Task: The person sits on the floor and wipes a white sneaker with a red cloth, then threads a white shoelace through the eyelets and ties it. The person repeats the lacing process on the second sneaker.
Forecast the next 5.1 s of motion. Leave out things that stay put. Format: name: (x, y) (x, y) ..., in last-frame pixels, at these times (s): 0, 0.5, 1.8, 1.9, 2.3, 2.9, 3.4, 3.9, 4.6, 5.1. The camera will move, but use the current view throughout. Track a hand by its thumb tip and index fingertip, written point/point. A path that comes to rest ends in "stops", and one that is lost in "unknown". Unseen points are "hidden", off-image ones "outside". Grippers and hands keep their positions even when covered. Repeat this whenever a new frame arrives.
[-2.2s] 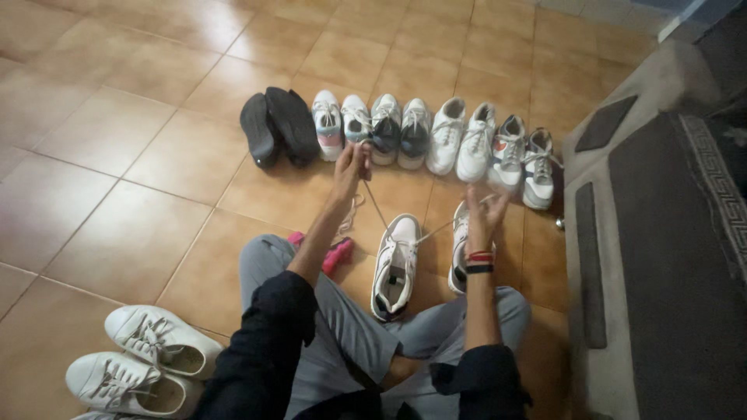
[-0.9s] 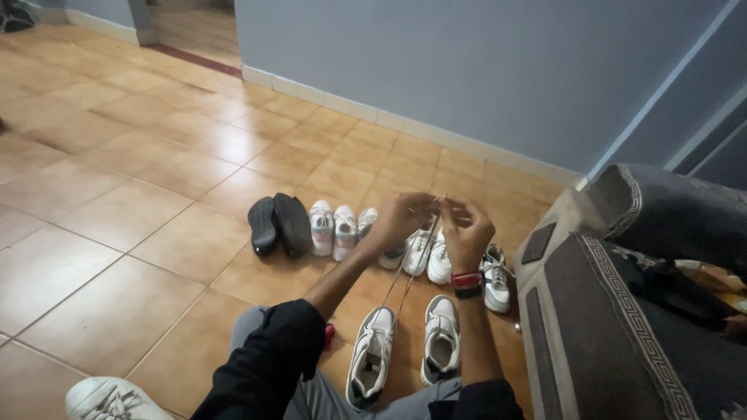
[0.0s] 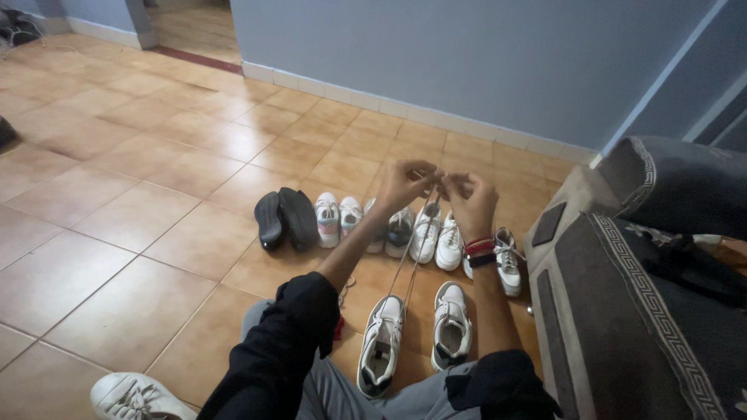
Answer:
white shoelace: (412, 257) (409, 258) (409, 260) (409, 259) (408, 259) (409, 261) (393, 297) (400, 296) (385, 311) (384, 318)
left hand: (437, 175)/(436, 169) (435, 173)/(433, 167) (443, 187)/(442, 187) (442, 186)/(439, 187) (440, 183)/(437, 183) (436, 190)/(440, 185) (396, 195)/(401, 187) (368, 275)/(367, 278) (376, 329)/(376, 314) (370, 327)/(375, 314)
right hand: (445, 178)/(447, 177) (445, 181)/(443, 177) (447, 176)/(451, 177) (446, 175)/(449, 176) (444, 172)/(446, 174) (443, 180)/(449, 178) (451, 221)/(453, 212) (501, 231)/(501, 224) (388, 316)/(389, 313) (387, 323)/(386, 320)

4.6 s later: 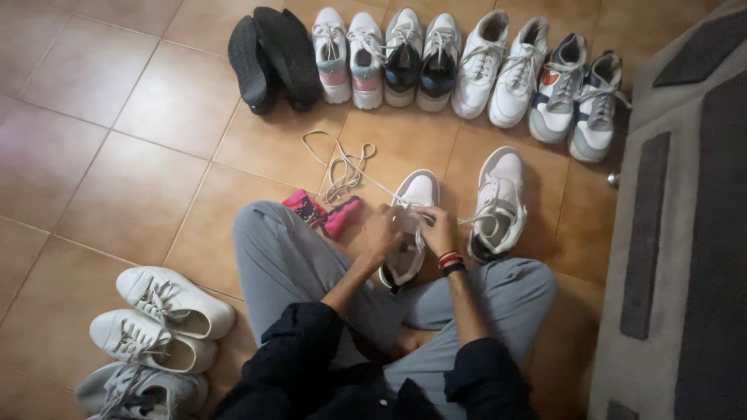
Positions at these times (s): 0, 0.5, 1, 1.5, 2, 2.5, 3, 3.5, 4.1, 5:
white shoelace: (411, 208) (410, 213) (408, 211) (406, 209) (407, 212) (406, 209) (406, 212) (409, 214) (387, 210) (393, 210)
left hand: (399, 230)/(400, 211) (391, 227)/(398, 211) (395, 221)/(400, 210) (401, 211)/(397, 208) (399, 211)/(396, 206) (394, 216)/(391, 211) (401, 218)/(401, 214) (378, 207)/(376, 196) (218, 165)/(207, 163) (379, 220)/(380, 214)
right hand: (414, 214)/(416, 209) (414, 215)/(413, 213) (410, 217)/(411, 215) (410, 213)/(419, 202) (410, 217)/(412, 215) (410, 219)/(412, 215) (414, 219)/(419, 208) (414, 238)/(430, 218) (424, 240)/(432, 230) (427, 239)/(434, 225)

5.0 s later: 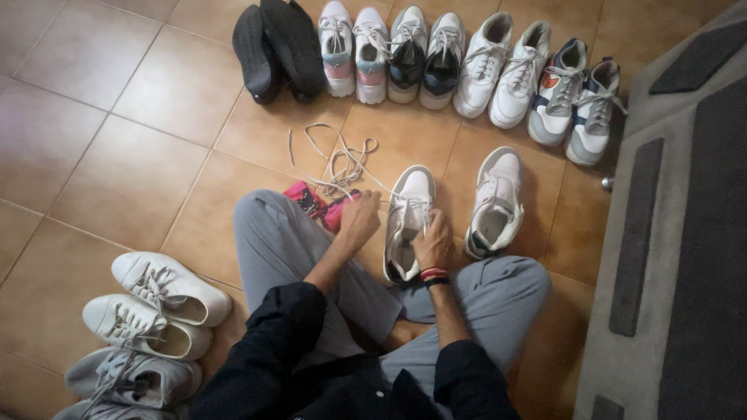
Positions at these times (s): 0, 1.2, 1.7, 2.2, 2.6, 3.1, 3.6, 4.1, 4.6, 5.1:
white shoelace: (391, 199) (400, 192) (392, 191) (412, 206) (415, 201) stops
left hand: (376, 209)/(378, 203) (367, 146)/(378, 149) (372, 132)/(383, 116) (416, 220)/(417, 204) (420, 203)/(420, 196) (417, 204)/(414, 206) (416, 205)/(412, 200) (417, 203)/(412, 201) (414, 205)/(409, 203) (415, 206)/(409, 207)
right hand: (423, 229)/(431, 214) (430, 223)/(434, 210) (417, 217)/(426, 206) (427, 213)/(429, 208) stops

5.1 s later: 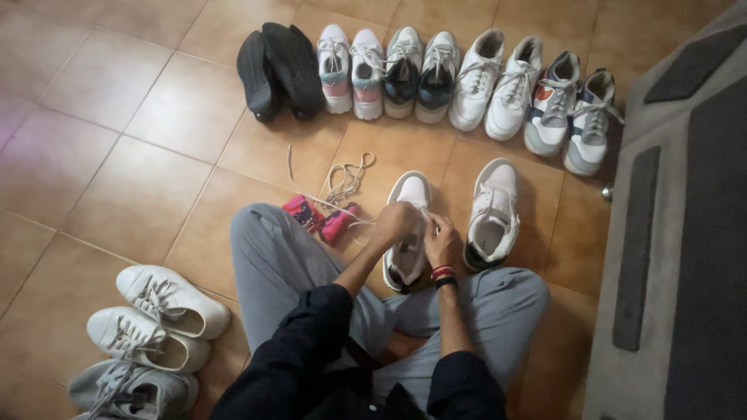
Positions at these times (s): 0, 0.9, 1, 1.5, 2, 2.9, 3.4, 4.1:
left hand: (415, 216)/(409, 217) (415, 218)/(409, 219) (416, 219)/(411, 218) (416, 218)/(411, 216) (414, 214)/(409, 208) (398, 224)/(388, 215) (394, 214)/(392, 207) (396, 218)/(388, 216)
right hand: (429, 219)/(428, 212) (425, 218)/(425, 212) (425, 217)/(425, 212) (423, 219)/(426, 213) (424, 211)/(427, 211) (713, 318)/(737, 315) (504, 229)/(521, 221) (442, 224)/(440, 227)

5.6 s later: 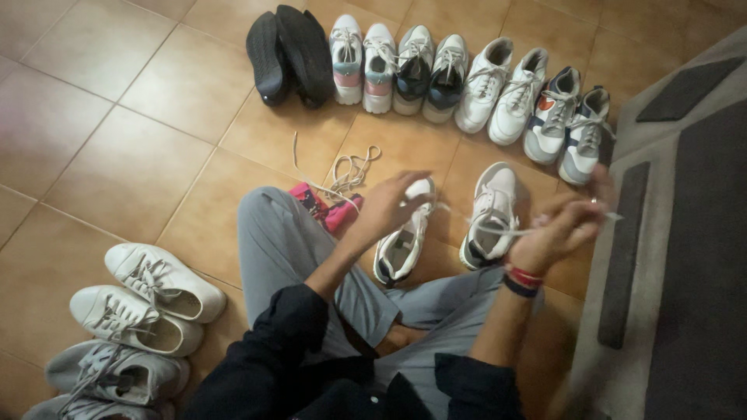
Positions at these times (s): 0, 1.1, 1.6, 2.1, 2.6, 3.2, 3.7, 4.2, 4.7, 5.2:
white sneaker with black heel: (404, 232) (410, 220) (411, 219) (410, 220) (408, 220) (425, 216) (422, 217) (422, 208) (421, 213) (418, 217)
white shoelace: (440, 208) (410, 205) (405, 207) (404, 205) (390, 205) (385, 199) (381, 205) (384, 206) (385, 206) (402, 202)
left hand: (428, 201)/(425, 180) (396, 214)/(399, 203) (400, 215)/(399, 206) (401, 205)/(392, 207) (351, 170)/(352, 174) (217, 137)/(233, 138) (286, 161)/(279, 151) (296, 127)/(293, 127) (340, 121)/(337, 120) (423, 204)/(422, 202)
right hand: (584, 202)/(594, 181) (407, 211)/(410, 210) (406, 210)/(409, 208) (407, 211)/(410, 209) (410, 226)/(416, 201) (436, 219)/(452, 206) (436, 215)/(450, 206) (435, 216)/(446, 211) (434, 221)/(439, 209) (435, 214)/(438, 207)

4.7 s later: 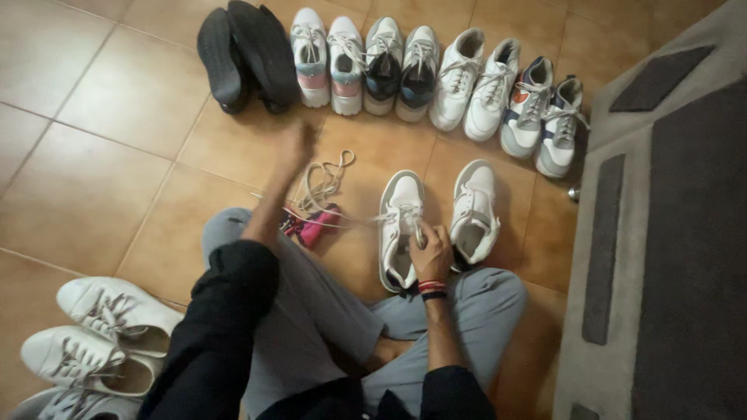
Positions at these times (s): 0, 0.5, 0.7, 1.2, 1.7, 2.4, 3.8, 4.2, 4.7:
white shoelace: (364, 218) (381, 217) (379, 218) (380, 219) (380, 219) (403, 218) (405, 221) (412, 230) (410, 224)
left hand: (311, 132)/(308, 130) (403, 217)/(402, 215) (401, 217)/(396, 221) (406, 225)/(401, 227) (406, 224)/(399, 227) (404, 223)/(401, 223) (389, 246)/(375, 238) (398, 245)/(382, 245) (401, 218)/(395, 221)
right hand: (415, 236)/(420, 222) (415, 227)/(419, 220) (414, 226)/(419, 221) (417, 227)/(420, 220) (417, 229)/(419, 220) (414, 220)/(416, 221) (536, 235)/(524, 242) (557, 238)/(560, 244) (435, 228)/(440, 243)

